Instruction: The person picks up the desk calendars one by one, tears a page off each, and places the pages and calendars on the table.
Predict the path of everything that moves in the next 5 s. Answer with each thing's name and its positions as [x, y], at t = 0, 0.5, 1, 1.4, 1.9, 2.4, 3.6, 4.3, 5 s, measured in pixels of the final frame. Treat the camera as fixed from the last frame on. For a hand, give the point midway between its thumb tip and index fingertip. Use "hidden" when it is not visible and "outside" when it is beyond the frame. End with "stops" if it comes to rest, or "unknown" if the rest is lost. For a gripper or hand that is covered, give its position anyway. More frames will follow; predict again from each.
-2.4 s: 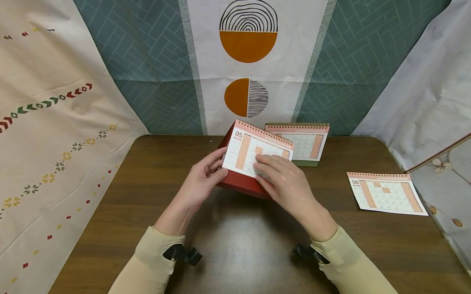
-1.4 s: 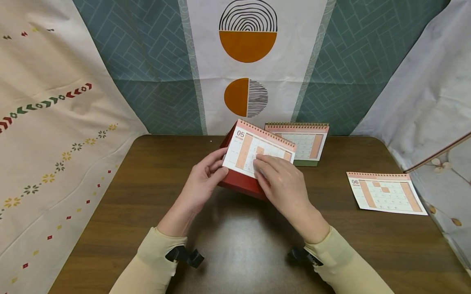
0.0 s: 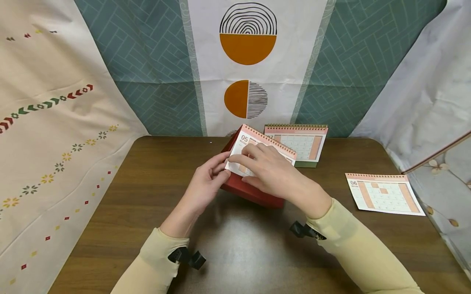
desk calendar with red base: [258, 166] [259, 166] [261, 166] [260, 168] [255, 175] [253, 177] [249, 177] stops
May (05) calendar page: [261, 158] [264, 157] [267, 156] [274, 149] [263, 154] [260, 155] [262, 152] [303, 140] [328, 138]
right hand: [235, 171] [243, 164] [251, 167] [268, 154] [263, 159] [259, 161] [269, 153] [313, 125] [341, 128]

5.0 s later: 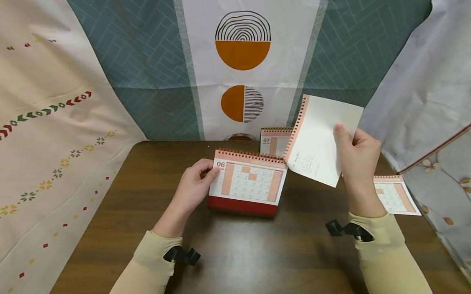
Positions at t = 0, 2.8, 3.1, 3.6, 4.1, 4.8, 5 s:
desk calendar with red base: [247, 182] [233, 178] stops
May (05) calendar page: [322, 140] [392, 160] [398, 165] [392, 160] [376, 169] [376, 186] [376, 188]
left hand: [219, 169] [204, 166] stops
right hand: [335, 130] [407, 153] [408, 156] [401, 162] [383, 171] [368, 194] [364, 197]

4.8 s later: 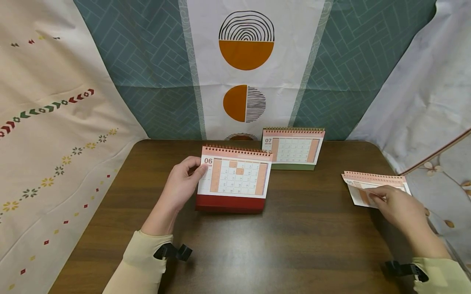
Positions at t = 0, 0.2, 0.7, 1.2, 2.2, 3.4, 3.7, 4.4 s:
desk calendar with red base: [234, 179] [234, 179] [234, 179] [235, 180] [233, 181] [228, 174] [226, 166] [227, 153]
May (05) calendar page: [378, 188] [378, 190] [380, 192] [381, 193] [382, 200] stops
left hand: [205, 166] [205, 166] [205, 166] [205, 165] [202, 169] [198, 161] [196, 158] [199, 145]
right hand: [370, 195] [365, 199] [361, 206] [360, 207] [280, 178] [255, 165] [251, 157] [249, 147]

